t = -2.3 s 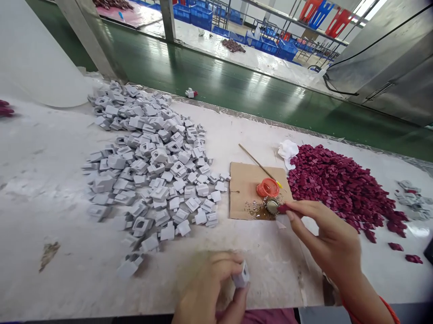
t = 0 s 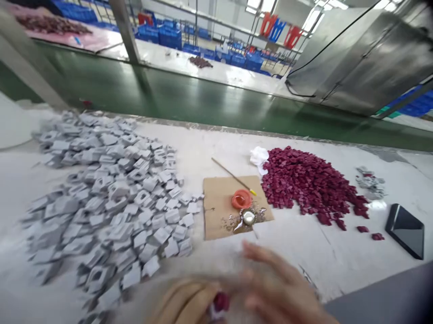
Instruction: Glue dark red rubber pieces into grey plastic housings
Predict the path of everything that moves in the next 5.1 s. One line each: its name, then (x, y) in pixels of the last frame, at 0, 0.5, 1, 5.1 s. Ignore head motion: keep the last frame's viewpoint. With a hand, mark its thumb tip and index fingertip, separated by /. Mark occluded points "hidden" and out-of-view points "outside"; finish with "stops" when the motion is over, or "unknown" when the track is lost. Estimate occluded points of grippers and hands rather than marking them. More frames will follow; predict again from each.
grey plastic housing: (215, 149) (216, 108) (224, 108) (224, 108)
dark red rubber piece: (224, 153) (222, 107) (229, 110) (229, 110)
right hand: (263, 282)/(248, 260) (301, 216)/(293, 210) (307, 204)/(313, 187) (253, 283)/(244, 280)

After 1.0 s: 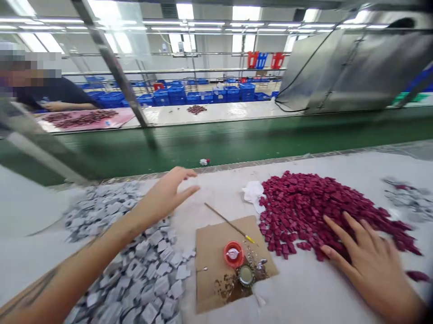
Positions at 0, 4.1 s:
left hand: (203, 183)/(200, 176) outside
right hand: (322, 246)/(325, 220) outside

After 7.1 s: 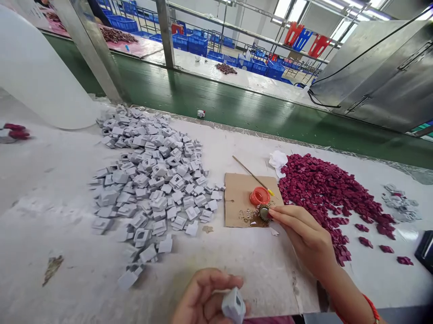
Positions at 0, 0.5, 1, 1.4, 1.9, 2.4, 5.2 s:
grey plastic housing: hidden hidden (224, 278) (224, 276) (224, 276) (219, 270) (201, 114)
dark red rubber piece: (270, 214) (269, 215) (238, 284) (234, 278) (231, 275) (225, 270) (206, 115)
right hand: (282, 221)/(269, 214) (282, 223)/(269, 214) (253, 299)/(246, 289) (245, 291)/(241, 278) (239, 284)/(235, 277) (238, 290)/(235, 281) (288, 224)/(283, 215)

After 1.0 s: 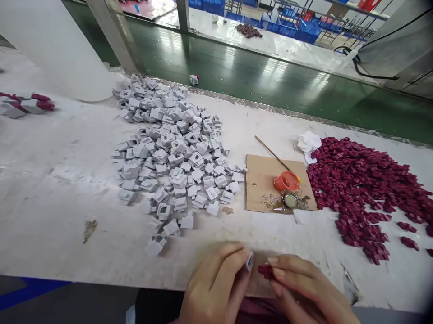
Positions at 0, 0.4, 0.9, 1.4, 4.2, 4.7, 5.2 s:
grey plastic housing: (248, 261) (248, 259) (249, 260) (245, 254) (225, 79) stops
dark red rubber piece: (266, 271) (260, 263) (256, 259) (251, 254) (232, 80) stops
dark red rubber piece: hidden hidden hidden hidden (313, 205) (298, 201) (298, 202)
right hand: (277, 284)/(273, 275) (268, 275)/(266, 263) (262, 267)/(258, 260) (260, 273)/(258, 265) (323, 215)/(318, 204) (309, 207)/(294, 201) (310, 209)/(296, 203)

